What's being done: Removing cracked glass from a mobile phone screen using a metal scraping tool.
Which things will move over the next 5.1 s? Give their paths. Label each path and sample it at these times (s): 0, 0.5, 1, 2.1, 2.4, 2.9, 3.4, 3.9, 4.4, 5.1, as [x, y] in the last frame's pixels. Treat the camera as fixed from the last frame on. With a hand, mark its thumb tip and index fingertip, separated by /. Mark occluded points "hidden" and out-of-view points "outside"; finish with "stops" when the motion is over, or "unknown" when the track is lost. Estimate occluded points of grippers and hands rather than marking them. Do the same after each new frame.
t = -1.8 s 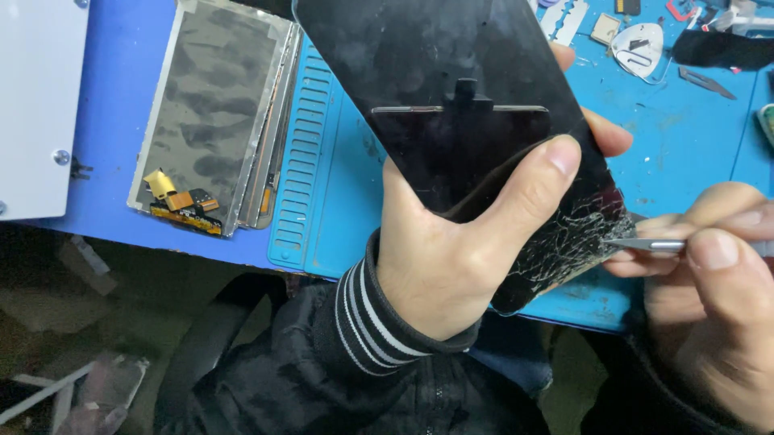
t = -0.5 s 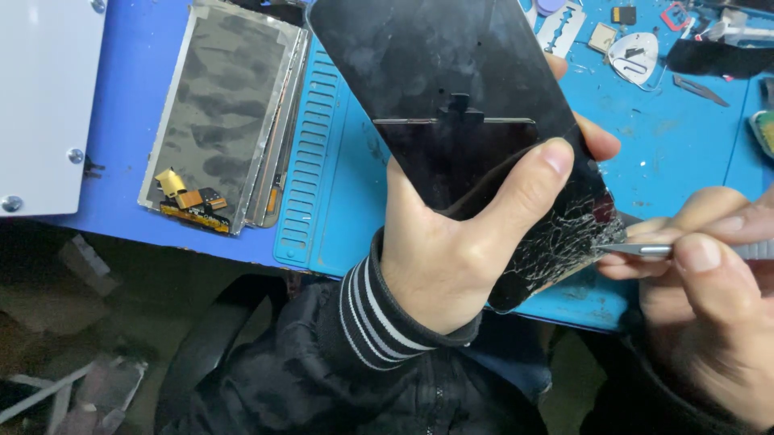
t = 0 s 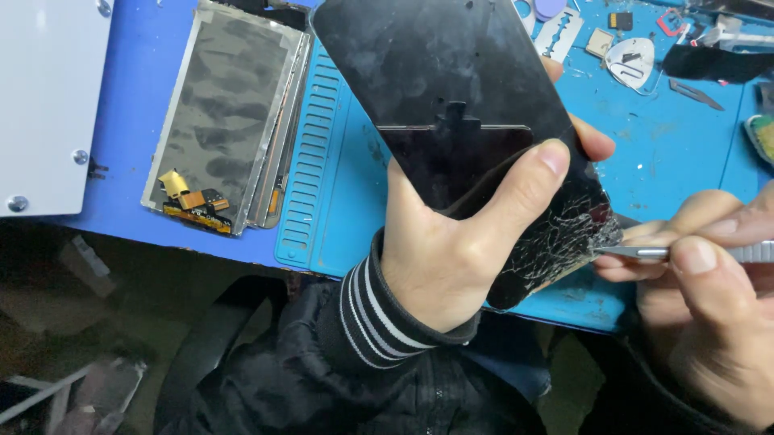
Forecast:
cracked black phone screen: [466, 126] [450, 125] [455, 123] [458, 122] [455, 117] [448, 113] [439, 107] [439, 105] [454, 109] [460, 114]
pointed metal scraping tool: [689, 254] [716, 255] [759, 236] [713, 305] [704, 302] [692, 301] [672, 309] [715, 314] [692, 307] [659, 298]
left hand: [556, 160]/[547, 70] [539, 141]/[523, 47] [530, 143]/[512, 38] [540, 141]/[534, 54] [543, 139]/[536, 52] [542, 136]/[537, 45] [546, 142]/[541, 54] [552, 140]/[537, 54] [564, 157]/[548, 61] [565, 170]/[562, 83]
right hand: [698, 254]/[724, 217] [757, 239]/[716, 252] [700, 212]/[735, 202] [699, 275]/[740, 274] [687, 278]/[701, 280] [662, 282]/[718, 273] [638, 273]/[693, 282] [697, 301]/[742, 285] [773, 275]/[730, 204] [599, 229]/[623, 206]

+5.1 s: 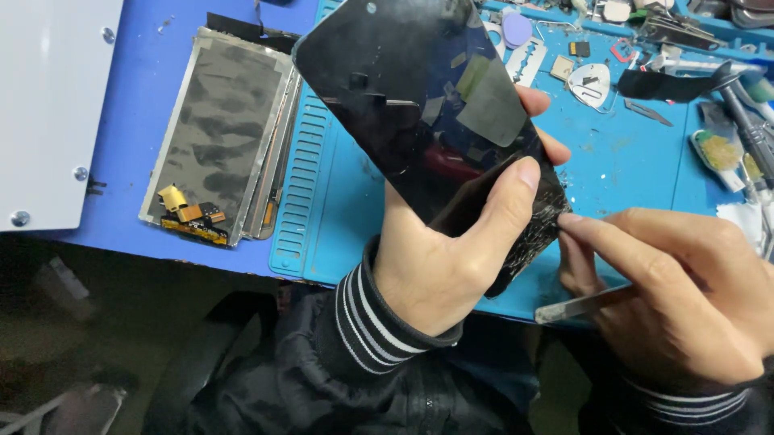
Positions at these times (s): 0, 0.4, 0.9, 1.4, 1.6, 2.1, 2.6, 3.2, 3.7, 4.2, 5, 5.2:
cracked black phone screen: [438, 133] [416, 131] [419, 139] [437, 146] [439, 147] [438, 144] [442, 144] [435, 143] [432, 142] [432, 139] [441, 137] [439, 137]
pointed metal scraping tool: [623, 295] [688, 274] [640, 251] [700, 287] [726, 302] [700, 246] [686, 253] [676, 253] [663, 252] [657, 246] [663, 246] [666, 243]
left hand: [531, 180]/[523, 105] [504, 155]/[485, 81] [498, 146]/[471, 65] [504, 162]/[494, 84] [507, 163]/[500, 88] [511, 165]/[503, 93] [502, 155]/[502, 86] [506, 160]/[507, 106] [516, 163]/[511, 104] [517, 165]/[513, 97] [527, 164]/[519, 91] [528, 166]/[518, 87]
right hand: [568, 234]/[586, 212] [626, 211]/[655, 199] [583, 223]/[609, 201] unknown

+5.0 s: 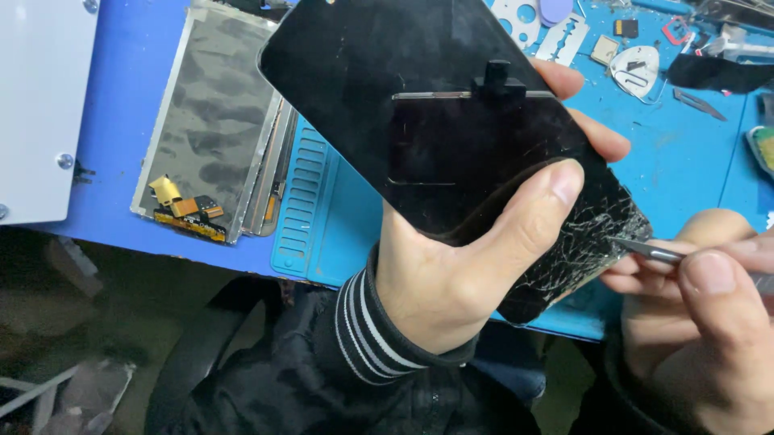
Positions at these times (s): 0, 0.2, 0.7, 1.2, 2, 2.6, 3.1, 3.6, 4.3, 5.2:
pointed metal scraping tool: [708, 268] [712, 266] [708, 268] [708, 266] [710, 273] [705, 273] [704, 278] [703, 281] [699, 285] [729, 292]
left hand: [562, 181]/[558, 89] [564, 184]/[558, 84] [562, 183]/[556, 91] [560, 177]/[551, 91] [560, 176]/[549, 75] [558, 175]/[547, 88] [561, 175]/[549, 85] [561, 179]/[553, 92] [559, 176]/[540, 80] [553, 175]/[542, 81]
right hand: [718, 275]/[739, 237] [721, 275]/[746, 236] [716, 274]/[743, 234] [718, 274]/[751, 237] [719, 282]/[750, 250] [710, 277]/[746, 247] [704, 278]/[736, 250] [700, 281]/[739, 258] [698, 284]/[735, 264] [708, 302]/[749, 273]

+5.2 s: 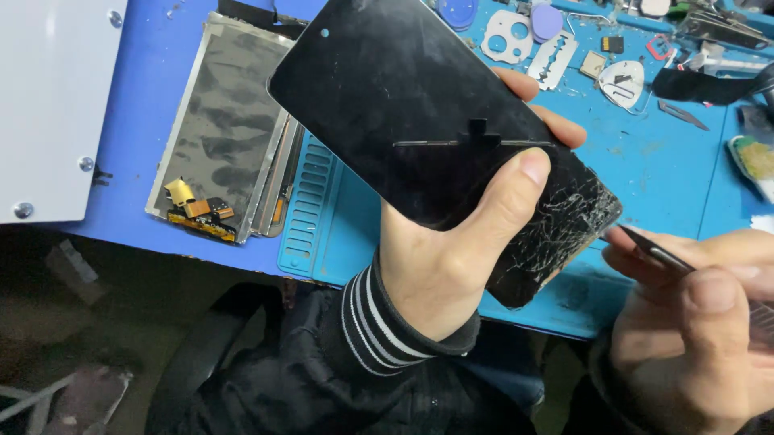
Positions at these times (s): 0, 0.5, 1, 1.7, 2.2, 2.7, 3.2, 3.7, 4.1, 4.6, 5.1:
cracked black phone screen: [445, 145] [450, 146] [455, 147] [443, 134] [455, 151] [459, 151] [440, 145] [451, 144] [451, 142] [458, 150] [467, 148]
pointed metal scraping tool: [714, 284] [688, 282] [688, 292] [705, 282] [693, 286] [679, 289] [714, 266] [717, 257] [716, 233] [745, 249] [695, 256]
left hand: [541, 170]/[528, 86] [543, 172]/[533, 92] [547, 174]/[536, 91] [557, 187]/[565, 129] [518, 164]/[522, 87] [519, 163]/[526, 86] [515, 160]/[507, 80] [525, 161]/[527, 85] [526, 161]/[531, 84] [520, 162]/[529, 86] [525, 161]/[547, 100]
right hand: [695, 293]/[732, 265] [698, 288]/[724, 259] [684, 289]/[712, 270] [698, 277]/[725, 268] [680, 282]/[731, 276] [667, 290]/[726, 290] [714, 269]/[712, 243] [640, 231]/[691, 219] [681, 220]/[718, 204] outside/[738, 224] [727, 254]/[687, 247]

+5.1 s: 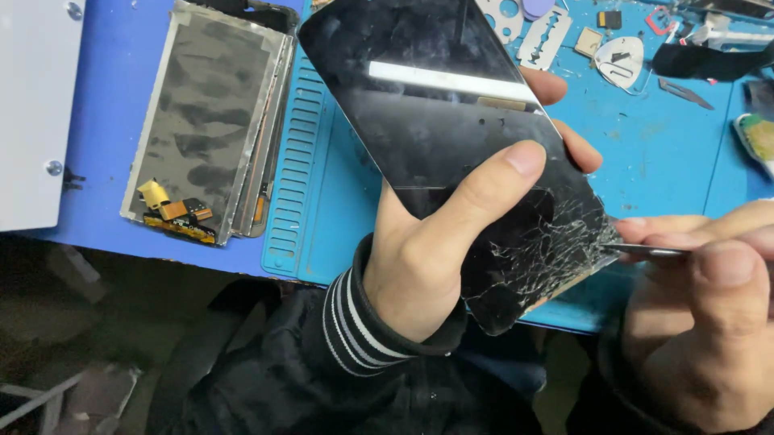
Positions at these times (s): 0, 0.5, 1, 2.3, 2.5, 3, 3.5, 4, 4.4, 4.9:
pointed metal scraping tool: [701, 254] [689, 264] [687, 265] [693, 275] [691, 281] [688, 284] [695, 279] [695, 290] [712, 289] [686, 279]
left hand: [520, 161]/[546, 92] [514, 164]/[540, 102] [512, 161]/[534, 89] [528, 164]/[527, 99] [526, 165]/[516, 85] [529, 160]/[515, 71] [533, 162]/[527, 71] stops
right hand: [736, 253]/[693, 244] [729, 262]/[681, 247] [726, 262]/[673, 247] [714, 272]/[679, 265] [709, 284]/[667, 266] [702, 275]/[705, 260] [699, 273]/[716, 248] [701, 285]/[730, 257] [722, 288]/[739, 255] [692, 273]/[717, 254]

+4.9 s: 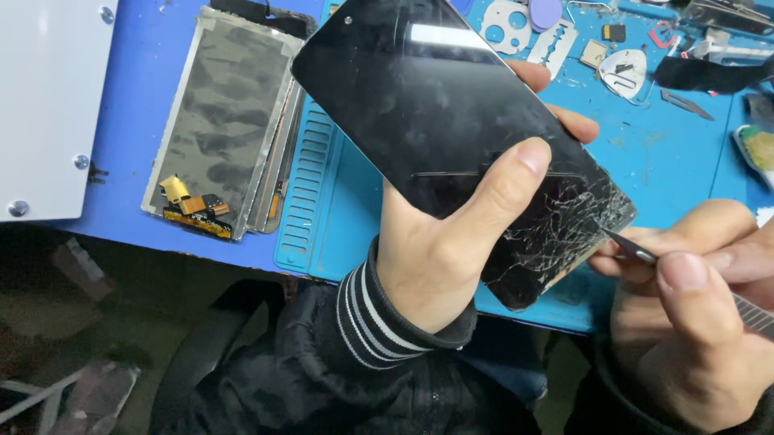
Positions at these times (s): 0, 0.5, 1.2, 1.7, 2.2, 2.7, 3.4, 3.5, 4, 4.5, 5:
cracked black phone screen: [462, 143] [463, 142] [479, 148] [505, 148] [498, 146] [494, 144] [486, 141] stops
pointed metal scraping tool: [689, 278] [741, 255] [754, 227] [702, 237] [692, 238] [693, 238] [693, 240] [686, 242] [696, 246] [680, 259] [703, 238]
left hand: [539, 159]/[530, 74] [529, 154]/[530, 73] [526, 144]/[561, 86] [560, 150]/[581, 97] [565, 159]/[582, 103] [564, 158]/[579, 93] [557, 151]/[572, 91] [557, 152]/[570, 92] [555, 158]/[562, 86] [558, 155]/[556, 78] [561, 155]/[557, 75]
right hand: [695, 272]/[721, 254] [751, 263]/[713, 231] outside/[747, 209] [726, 226]/[745, 184] [703, 222]/[726, 188] [710, 225]/[735, 192] [741, 221]/[718, 215] [732, 224]/[739, 201] [735, 222]/[744, 206] [718, 236]/[722, 220] [745, 228]/[714, 214]

